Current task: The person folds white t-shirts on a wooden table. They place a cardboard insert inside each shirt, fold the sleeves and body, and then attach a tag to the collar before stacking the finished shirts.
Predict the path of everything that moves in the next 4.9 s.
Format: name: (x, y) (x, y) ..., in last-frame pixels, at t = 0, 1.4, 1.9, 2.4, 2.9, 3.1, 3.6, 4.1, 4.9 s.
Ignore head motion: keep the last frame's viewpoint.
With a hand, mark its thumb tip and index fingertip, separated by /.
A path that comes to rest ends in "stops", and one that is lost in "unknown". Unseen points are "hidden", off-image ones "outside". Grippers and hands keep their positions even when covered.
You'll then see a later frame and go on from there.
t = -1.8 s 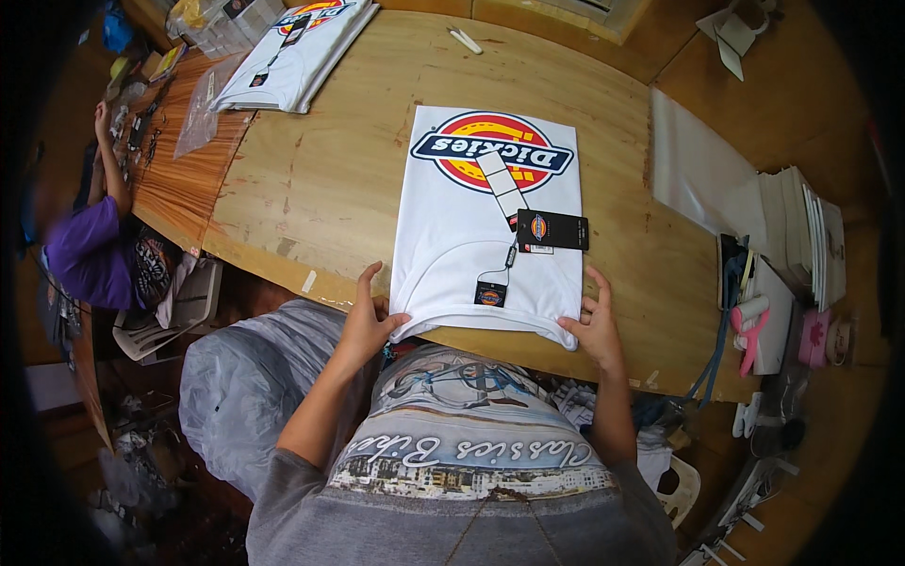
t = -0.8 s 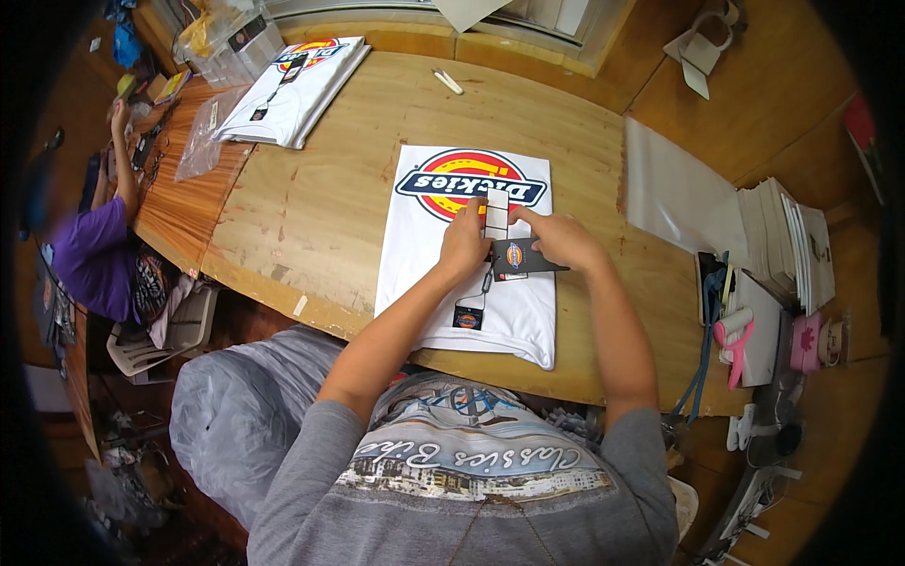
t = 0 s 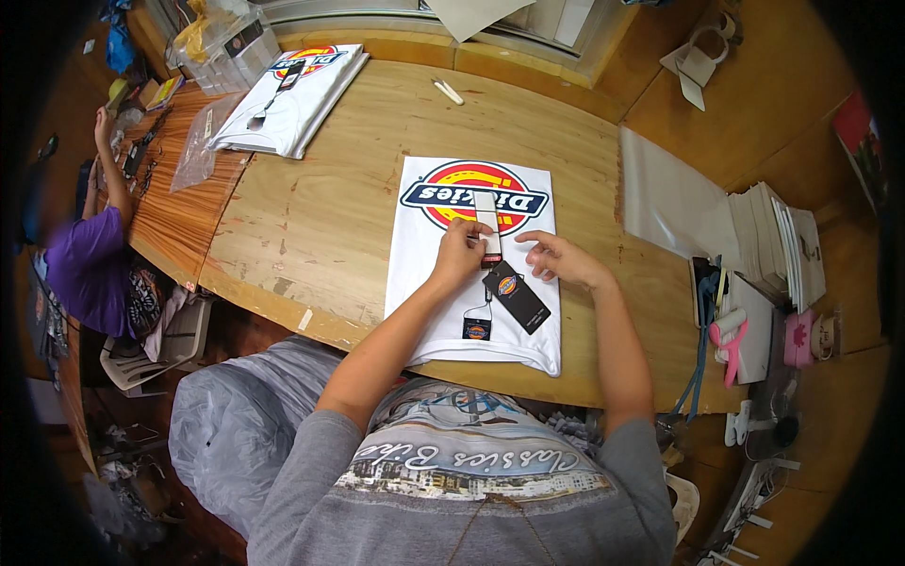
black and white hang tags: (502, 276) (490, 225) (489, 219) (461, 220) (461, 219) (472, 207) (526, 207) (516, 208) (481, 221)
left hand: (483, 242)/(487, 233) (468, 237)/(447, 214) (479, 230)/(461, 214) (469, 229)/(442, 213) (463, 218)/(468, 198) (477, 214)/(479, 192) (477, 275)/(501, 241) (475, 234)/(474, 214) (431, 287)/(397, 236)
right hand: (530, 270)/(519, 243) (505, 250)/(507, 245) (506, 240)/(505, 241) (508, 278)/(502, 260) (515, 242)/(506, 234) (498, 230)/(493, 217) (517, 221)/(524, 200) (518, 216)/(523, 201) (542, 301)/(573, 272)

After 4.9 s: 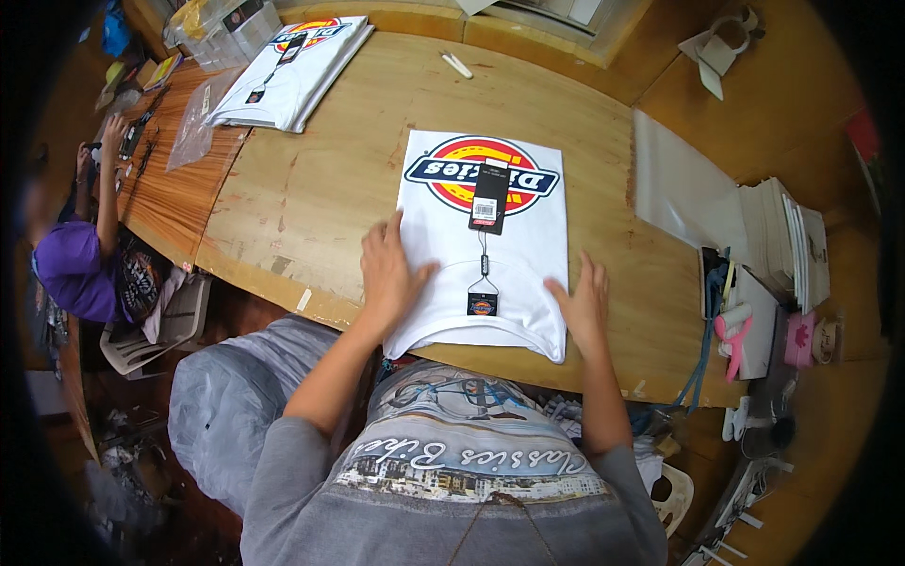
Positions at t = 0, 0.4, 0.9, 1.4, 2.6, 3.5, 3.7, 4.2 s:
folded white Dickies t-shirt: (481, 243) (472, 248) (364, 171) (280, 61) (288, 80) stops
white sleeveless Dickies shirt: hidden hidden hidden hidden (624, 488) (574, 481) (582, 499) outside
small white thread snips: (457, 65) (457, 65) (457, 65) (457, 65) (692, 258) (696, 308) stops
left hand: (432, 266)/(397, 214) (421, 336)/(369, 297) (311, 262)/(281, 227) (221, 116)/(210, 107) (276, 112)/(256, 109) (499, 445)/(534, 445) (528, 460)/(561, 466) outside
right hand: (547, 283)/(579, 253) (540, 333)/(552, 316) (471, 273)/(471, 226) (290, 108)/(307, 86) (685, 306)/(698, 295) (496, 443)/(486, 452) (526, 475)/(518, 481) outside

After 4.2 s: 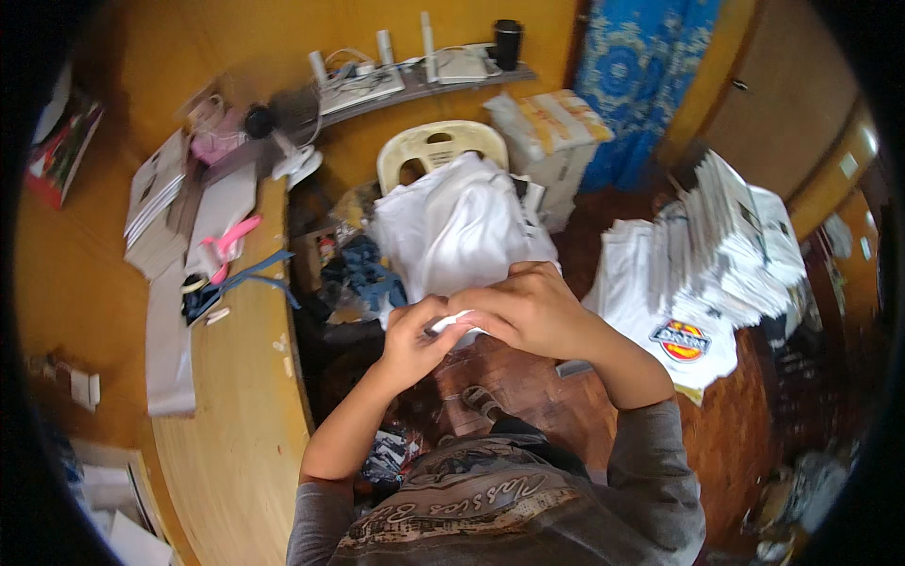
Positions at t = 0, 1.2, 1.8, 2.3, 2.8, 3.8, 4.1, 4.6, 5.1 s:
white sleeveless Dickies shirt: (467, 248) (522, 340) (544, 332) (549, 376) (597, 416) (460, 354) (319, 502) outside hidden
left hand: (460, 326)/(446, 311) (343, 355)/(348, 345) (338, 341)/(327, 329) (355, 372)/(357, 362) (338, 355)/(341, 346) (305, 447)/(299, 443) outside unknown
right hand: (468, 329)/(464, 309) (628, 262)/(617, 249) (645, 248)/(641, 219) (658, 348)/(661, 317) (772, 371)/(776, 346) (630, 135)/(621, 125) (449, 103)/(449, 101) (165, 161)/(163, 163) (84, 130)/(80, 129)

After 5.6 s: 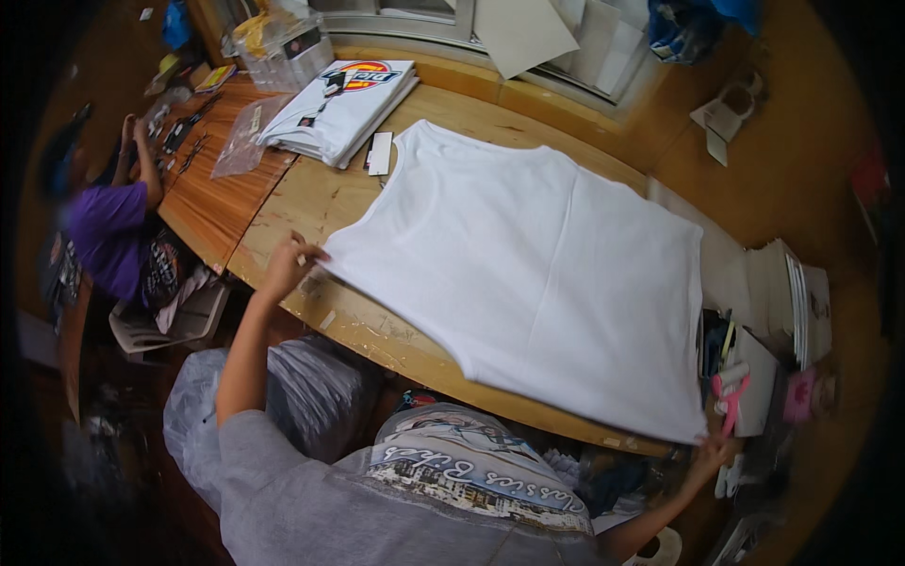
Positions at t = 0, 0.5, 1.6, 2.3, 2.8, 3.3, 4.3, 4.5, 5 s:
white sleeveless Dickies shirt: (530, 276) (515, 299) (515, 287) (489, 275) (468, 269) (471, 273) (481, 277) (478, 273) (480, 266)
left hand: (312, 267)/(321, 257) (336, 293)/(332, 276) (412, 166)/(414, 151) (447, 184)/(437, 161) (453, 187)/(430, 170) unknown
right hand: (705, 446)/(705, 438) (657, 394)/(673, 380) (676, 286)/(686, 271) (490, 164)/(489, 165) (439, 159)/(446, 160) (455, 152)/(459, 157) (485, 165)/(490, 168) (496, 161)/(498, 163) (531, 183)/(535, 171)

